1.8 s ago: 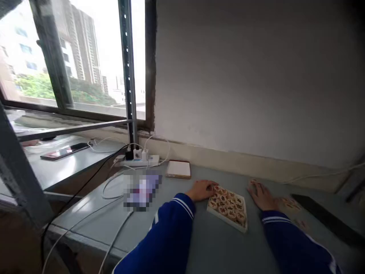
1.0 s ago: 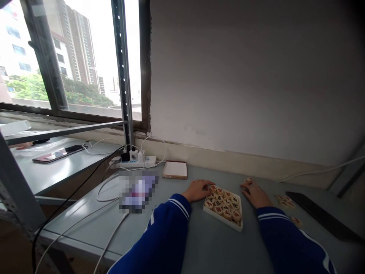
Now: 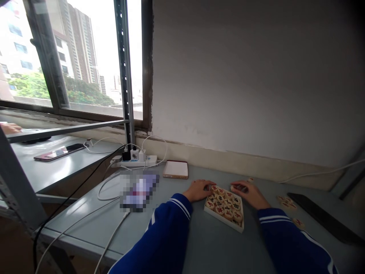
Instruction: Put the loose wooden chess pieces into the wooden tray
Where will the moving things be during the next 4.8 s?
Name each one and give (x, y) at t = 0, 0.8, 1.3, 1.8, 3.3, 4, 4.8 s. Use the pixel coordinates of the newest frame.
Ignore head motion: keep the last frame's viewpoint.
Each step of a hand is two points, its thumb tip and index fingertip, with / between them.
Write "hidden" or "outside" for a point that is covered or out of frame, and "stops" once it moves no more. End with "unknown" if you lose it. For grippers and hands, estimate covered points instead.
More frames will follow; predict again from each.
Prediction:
round wooden chess piece: (233, 187) (232, 196) (233, 196) (235, 199) hidden hidden hidden
round wooden chess piece: hidden hidden hidden hidden (228, 179) (213, 192) (214, 188)
right hand: (232, 188)/(230, 186) (233, 198)/(232, 195) (232, 198)/(232, 196) (236, 186)/(236, 180) (228, 181)/(227, 178) (214, 196)/(212, 192) (214, 192)/(214, 193)

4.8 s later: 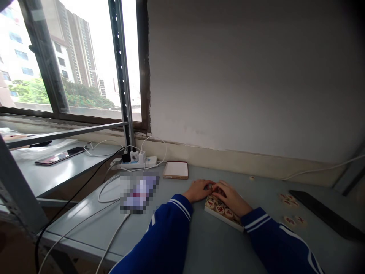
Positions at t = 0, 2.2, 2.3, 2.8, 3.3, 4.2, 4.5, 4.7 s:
bunch of wooden chess pieces: (288, 200) (277, 197) (277, 197) (252, 198) (248, 198) (254, 201) stops
right hand: (214, 191)/(214, 193) (269, 192)/(267, 189) (268, 193)/(266, 189) (245, 197)/(241, 189) (241, 195)/(238, 188) (218, 199)/(214, 192) (220, 198)/(216, 195) (222, 198)/(219, 195)

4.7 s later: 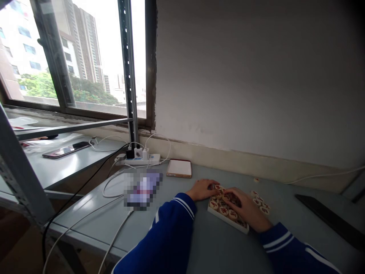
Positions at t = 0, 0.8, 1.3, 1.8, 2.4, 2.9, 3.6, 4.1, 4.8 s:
round wooden chess piece: hidden hidden (250, 196) (246, 195) (234, 199) (233, 201) (235, 200) (234, 201) hidden
left hand: (221, 193)/(220, 185) (222, 194)/(220, 185) (222, 194)/(220, 185) (221, 193)/(220, 185) (221, 193)/(220, 184) (214, 185)/(220, 184) stops
right hand: (227, 198)/(223, 196) (231, 196)/(226, 197) (250, 199)/(248, 195) (248, 195)/(246, 194) (235, 201)/(231, 197) (234, 203)/(231, 201) (236, 201)/(237, 203) (247, 196)/(244, 193) (249, 199)/(248, 195)

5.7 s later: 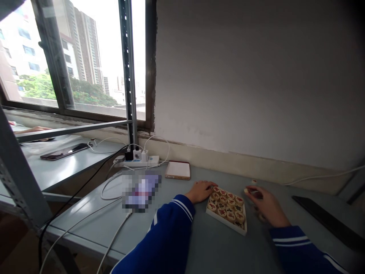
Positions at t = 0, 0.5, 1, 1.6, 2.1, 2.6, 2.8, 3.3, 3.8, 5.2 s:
round wooden chess piece: (246, 190) (237, 199) (234, 202) (225, 203) (223, 209) (222, 211) hidden hidden hidden hidden
round wooden chess piece: hidden hidden hidden hidden hidden hidden hidden (255, 205) (257, 210) (227, 203)
right hand: (246, 192)/(245, 189) (237, 201)/(236, 198) (234, 204)/(233, 202) (227, 205)/(222, 201) (226, 206)/(221, 207) (237, 196)/(234, 193) (245, 199)/(242, 192) (253, 202)/(253, 203) (255, 209)/(258, 210) (231, 203)/(226, 200)

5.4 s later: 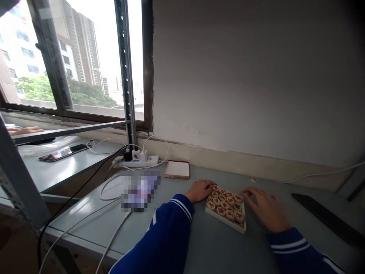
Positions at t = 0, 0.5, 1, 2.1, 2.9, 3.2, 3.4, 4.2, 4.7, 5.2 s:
round wooden chess piece: hidden (252, 216) (249, 215) (241, 200) (234, 207) stops
right hand: (246, 197)/(246, 196) (246, 203)/(258, 214) (254, 227)/(247, 214) (241, 202)/(241, 200) (238, 209)/(237, 208) (238, 209)/(240, 211) (238, 210)/(242, 213) (248, 213)/(249, 209) (250, 215)/(253, 213) (245, 206)/(245, 204)

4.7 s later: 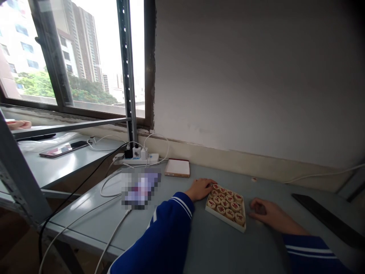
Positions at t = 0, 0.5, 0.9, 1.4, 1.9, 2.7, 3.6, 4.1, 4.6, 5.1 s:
round wooden chess piece: (253, 209) (247, 203) (241, 206) (239, 209) stops
round wooden chess piece: (254, 179) (254, 179) (254, 179) (254, 179) (254, 179) (254, 179) (254, 179) (254, 179) (249, 182) (242, 186)
right hand: (250, 214)/(253, 213) (246, 205)/(246, 203) (242, 208)/(239, 205) (240, 211)/(237, 207) (240, 211)/(236, 205) (241, 210)/(238, 206) (241, 211)/(237, 208) (255, 188)/(259, 181) (251, 185)/(250, 183) (243, 190)/(241, 188)

